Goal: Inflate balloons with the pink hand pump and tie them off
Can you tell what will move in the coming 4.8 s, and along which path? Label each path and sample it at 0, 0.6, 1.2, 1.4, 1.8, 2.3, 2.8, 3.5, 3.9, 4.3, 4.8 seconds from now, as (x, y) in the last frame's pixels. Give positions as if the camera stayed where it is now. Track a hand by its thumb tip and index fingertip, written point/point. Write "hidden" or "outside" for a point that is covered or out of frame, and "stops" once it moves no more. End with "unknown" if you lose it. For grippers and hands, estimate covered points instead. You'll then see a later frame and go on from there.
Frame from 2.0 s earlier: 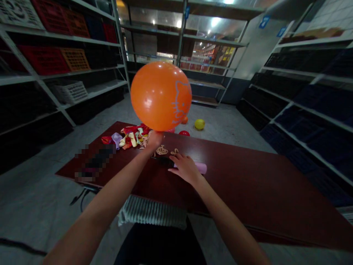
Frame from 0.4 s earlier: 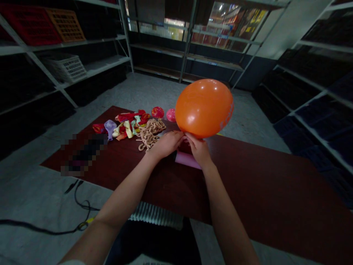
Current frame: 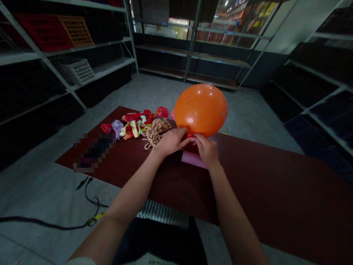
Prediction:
orange printed balloon: (201, 110) (211, 110) (211, 109) (208, 111) (197, 113) (198, 112) (191, 112) (193, 112) (199, 113) stops
short beige string: hidden hidden (183, 137) (187, 132) (193, 133) (198, 129) (196, 134) (198, 136) (200, 134) (197, 132) (190, 132)
left hand: (192, 138)/(187, 137) (182, 146)/(182, 145) (185, 129)/(186, 130) (187, 129)/(188, 126) (192, 133)/(195, 134) (197, 143)/(199, 133) (193, 138)/(200, 136) (194, 139)/(200, 137) (193, 134)/(196, 135) (189, 129)/(189, 128) (191, 130)/(189, 129)
right hand: (195, 137)/(190, 135) (200, 135)/(194, 132) (198, 138)/(192, 134) (198, 137)/(192, 134) (193, 138)/(187, 135) (192, 137)/(188, 135) (191, 139)/(185, 138) (200, 134)/(193, 132) (210, 131)/(203, 135) (208, 131)/(202, 134) (184, 140)/(183, 137)

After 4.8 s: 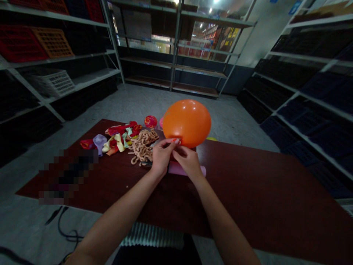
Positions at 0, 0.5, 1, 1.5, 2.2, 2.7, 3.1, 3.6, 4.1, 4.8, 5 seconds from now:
orange printed balloon: (186, 123) (188, 122) (166, 122) (188, 116) (183, 114) (177, 121) (186, 121) (190, 124) (191, 126) (188, 122) (188, 123)
short beige string: (177, 142) (182, 145) (183, 146) (185, 147) (179, 150) (173, 147) (173, 145) (173, 142) (172, 141) (179, 142) (176, 146)
left hand: (177, 140)/(176, 140) (181, 143)/(180, 143) (187, 159)/(194, 158) (179, 149)/(183, 146) (173, 147)/(179, 146) (178, 144)/(177, 148) (179, 144)/(178, 143) (178, 141)/(172, 139) (177, 139)/(179, 149) (184, 146)/(185, 140) (184, 146)/(183, 146)
right hand: (172, 151)/(171, 147) (177, 148)/(174, 151) (188, 147)/(186, 152) (186, 146)/(185, 153) (186, 146)/(187, 148) (181, 148)/(182, 145) (182, 149)/(179, 149) (174, 151)/(174, 147) (174, 151)/(174, 145) (183, 146)/(182, 144) (182, 147)/(181, 146)

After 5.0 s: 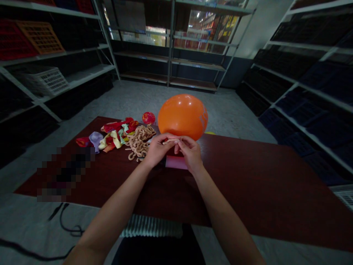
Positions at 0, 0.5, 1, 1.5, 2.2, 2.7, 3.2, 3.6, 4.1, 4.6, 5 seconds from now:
orange printed balloon: (183, 116) (180, 118) (183, 119) (182, 117) (184, 117) (187, 119) (181, 117) (176, 116) (185, 110) (191, 76) (199, 62)
short beige string: (172, 140) (170, 138) (169, 139) (181, 131) (177, 139) (176, 137) (179, 135) (178, 136) (176, 132) (177, 109) (175, 107)
left hand: (179, 140)/(179, 140) (176, 138)/(177, 136) (173, 135)/(170, 142) (177, 142)/(181, 135) (176, 138)/(177, 138) (175, 139)/(176, 142) (177, 141)/(178, 137) (175, 140)/(177, 139) (172, 130)/(172, 132) (172, 103)/(172, 108) (166, 97)/(167, 101)
right hand: (178, 141)/(177, 140) (171, 146)/(171, 144) (173, 143)/(172, 143) (180, 139)/(179, 139) (181, 141)/(177, 140) (178, 143)/(173, 140) (180, 138)/(179, 139) (178, 140)/(177, 141) (178, 135)/(177, 136) (182, 112)/(180, 113) (183, 111)/(181, 114)

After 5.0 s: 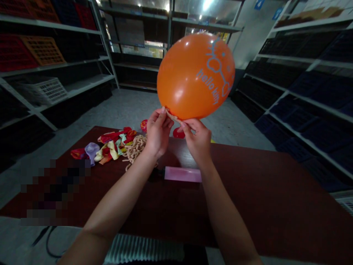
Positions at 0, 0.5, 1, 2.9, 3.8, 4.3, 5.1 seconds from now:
orange printed balloon: (196, 77) (194, 73) (193, 67) (154, 115) stops
pink hand pump: (178, 174) (178, 174) (178, 174) (180, 178) (177, 204) stops
pale yellow balloon: hidden hidden hidden (103, 154) (131, 149) (132, 148) (138, 151)
left hand: (165, 108)/(166, 112) (163, 108)/(161, 112) (177, 107)/(177, 110) (106, 153)/(108, 149) (135, 148)/(136, 140) (133, 148)/(133, 136) (145, 151)/(147, 142)
right hand: (181, 122)/(180, 124) (183, 122)/(181, 125) (196, 127)/(194, 124) (172, 169)/(178, 167) (170, 181)/(167, 195) (168, 183)/(166, 194) (168, 180)/(165, 192)

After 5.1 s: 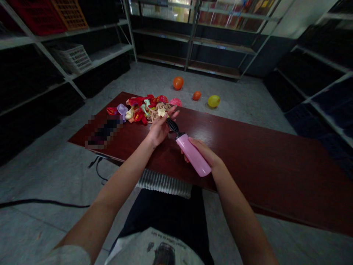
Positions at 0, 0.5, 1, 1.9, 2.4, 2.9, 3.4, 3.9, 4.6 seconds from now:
pink hand pump: (191, 152) (193, 153) (188, 151) (188, 149) (182, 141) (177, 139) (181, 132) (186, 123) (180, 127)
pale yellow balloon: (162, 113) (165, 115) (161, 117) (159, 113) (152, 107) (128, 93) (96, 74) (142, 59) (139, 103)
left hand: (168, 113)/(170, 105) (174, 116)/(175, 114) (161, 105)/(168, 114) (168, 103)/(170, 114) (156, 96)/(161, 108) unknown
right hand: (187, 137)/(182, 147) (190, 137)/(183, 147) (184, 149)/(179, 144) (182, 148)/(180, 138) (181, 147)/(178, 138) (178, 148)/(175, 138) (183, 140)/(178, 128) (184, 134)/(188, 120) (183, 136)/(184, 123)

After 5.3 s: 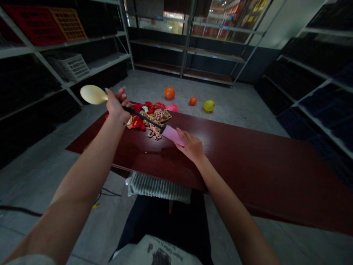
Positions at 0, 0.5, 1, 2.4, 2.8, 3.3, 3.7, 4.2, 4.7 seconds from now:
pink hand pump: (172, 135) (184, 129) (181, 130) (192, 125) (187, 126) (181, 131) (182, 128) (194, 125) (182, 128)
pale yellow balloon: (94, 94) (136, 80) (144, 101) (156, 62) (144, 98) (111, 99) (84, 64) (149, 54) (138, 97)
left hand: (104, 87)/(118, 93) (149, 81)/(153, 94) (158, 101)/(161, 110) (173, 71)/(174, 88) (160, 96)/(165, 105) (132, 94)/(134, 103) (116, 66)/(122, 79) (170, 70)/(174, 87) (156, 96)/(160, 105)
right hand: (177, 142)/(176, 130) (184, 139)/(188, 127) (183, 137)/(187, 127) (189, 135)/(193, 128) (188, 136)/(193, 126) (184, 139)/(188, 129) (184, 138)/(188, 126) (191, 135)/(197, 126) (184, 137)/(189, 127)

